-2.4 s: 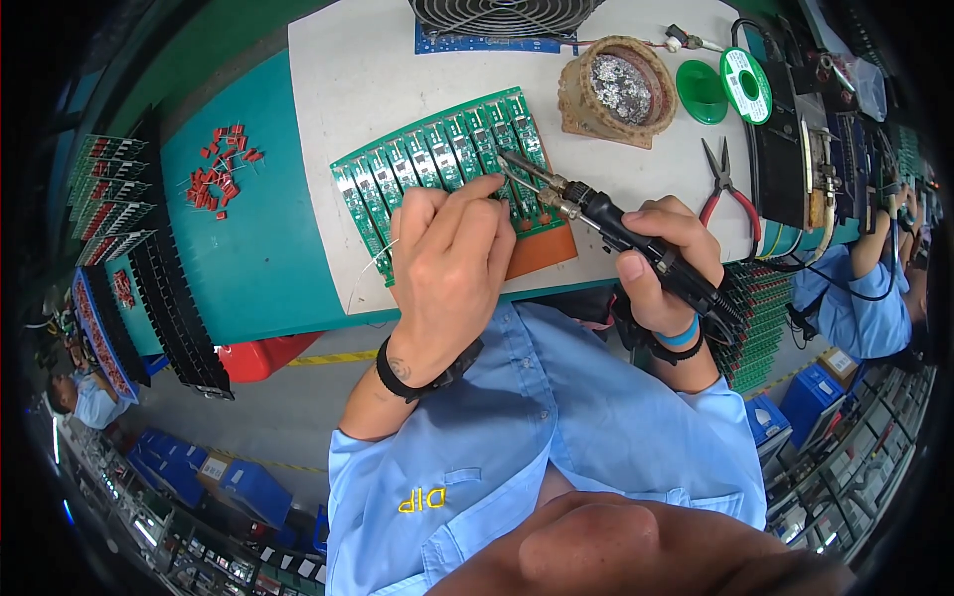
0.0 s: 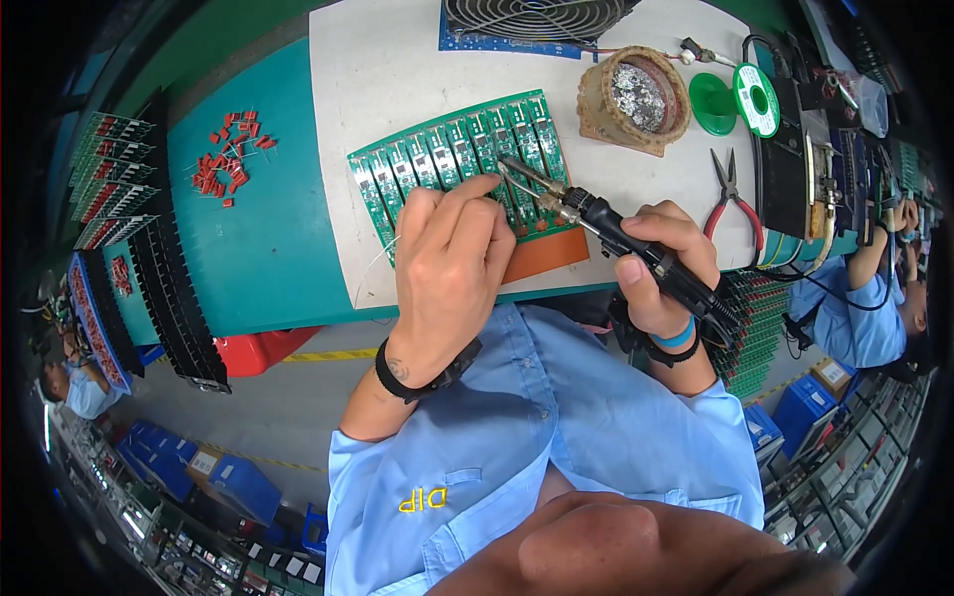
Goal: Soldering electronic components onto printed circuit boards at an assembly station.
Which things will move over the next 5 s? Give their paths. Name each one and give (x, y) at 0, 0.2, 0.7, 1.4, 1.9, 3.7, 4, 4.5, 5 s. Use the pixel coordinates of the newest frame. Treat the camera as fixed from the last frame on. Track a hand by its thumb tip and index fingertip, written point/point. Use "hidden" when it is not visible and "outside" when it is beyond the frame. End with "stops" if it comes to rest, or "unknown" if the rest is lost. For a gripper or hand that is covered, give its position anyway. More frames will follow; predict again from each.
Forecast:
black soldering iron: (613, 228) (627, 236) (605, 237) (595, 231) (594, 230) (575, 234) (575, 234) (594, 246) (586, 245)
thin solder wire: (388, 246) (387, 246) (366, 256) (368, 247) (376, 261) (347, 258) (348, 262) (357, 271) (350, 274)
left hand: (489, 217)/(494, 211) (489, 217)/(493, 211) (466, 206)/(460, 198) (465, 197)/(463, 190) (476, 231)/(479, 220) (441, 206)/(439, 200) (448, 215)/(445, 203) (454, 238)/(458, 219) (448, 234)/(447, 221)
right hand: (618, 268)/(630, 223) (631, 279)/(646, 230) (609, 277)/(625, 228) (595, 273)/(613, 223) (596, 273)/(612, 223) (578, 273)/(596, 225) (577, 273)/(594, 224) (594, 287)/(613, 236) (589, 288)/(609, 237)

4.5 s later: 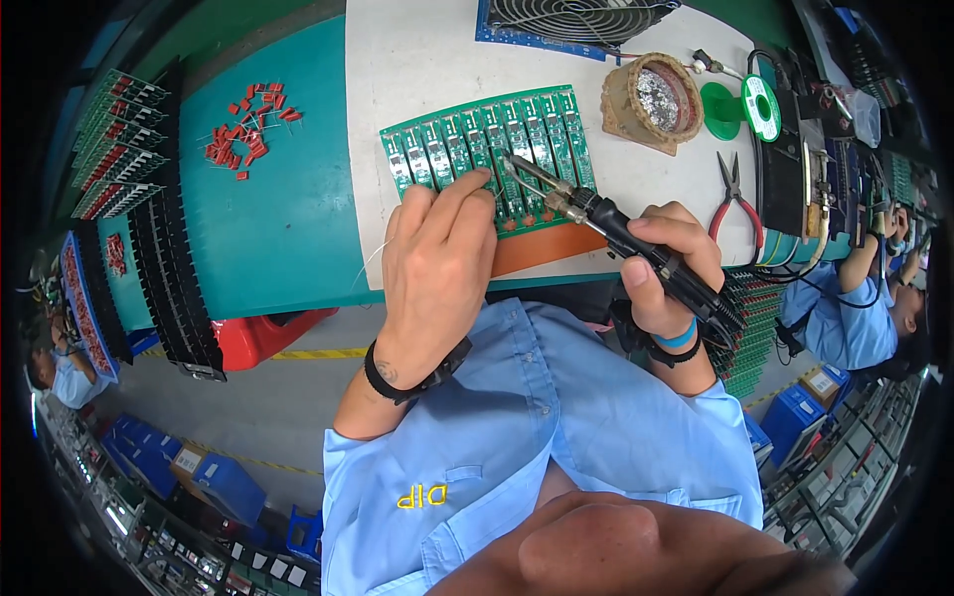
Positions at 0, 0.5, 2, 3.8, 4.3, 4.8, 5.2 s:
black soldering iron: (619, 229) (612, 228) hidden (567, 222) (566, 224) (575, 226) (583, 229)
thin solder wire: (379, 249) (371, 252) (361, 251) (337, 262) (338, 258) (354, 259) (354, 258)
left hand: (478, 222)/(485, 202) (472, 217)/(474, 203) (454, 205)/(456, 193) (426, 205)/(423, 200) (432, 203)/(427, 197) (452, 230)/(452, 217) (451, 228)/(448, 219)

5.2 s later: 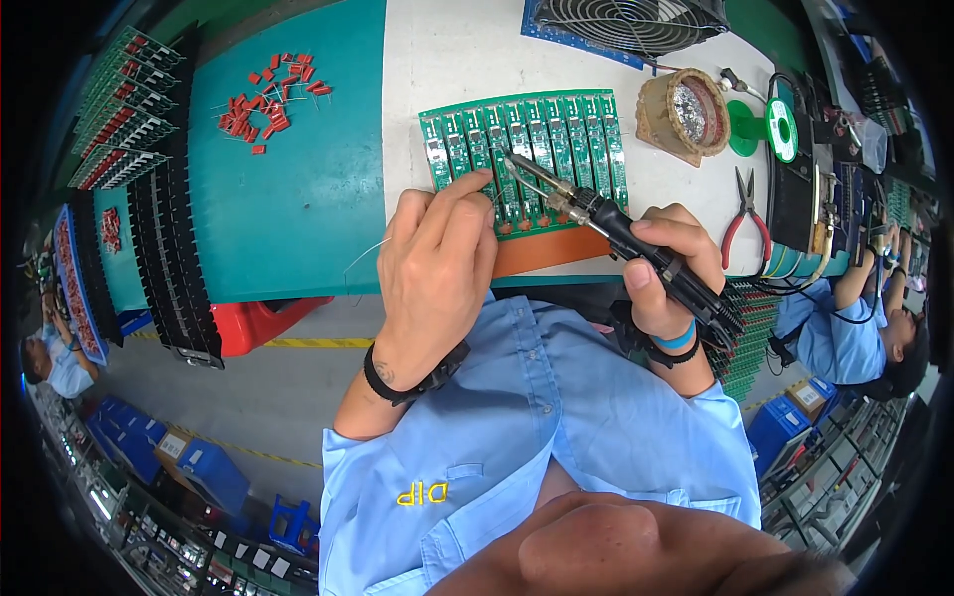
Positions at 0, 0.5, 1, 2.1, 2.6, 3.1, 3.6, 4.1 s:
black soldering iron: (620, 231) (609, 232) (587, 223) (584, 223) (617, 238) (595, 238) (569, 222) (568, 221)
thin solder wire: (379, 244) (369, 250) (357, 246) (366, 249) (364, 249) (346, 251) (333, 241) (339, 234)
left hand: (482, 220)/(482, 210) (468, 214)/(465, 207) (444, 201)/(440, 190) (469, 221)/(466, 215) (466, 217)/(465, 214) (452, 214)/(448, 203) (429, 190)/(428, 183) (439, 189)/(438, 176)
right hand: (622, 264)/(640, 226) (615, 271)/(631, 225) (591, 259)/(607, 216) (589, 258)/(605, 216) (622, 275)/(640, 233) (602, 277)/(620, 231) (575, 251)/(592, 215) (573, 252)/(589, 215)

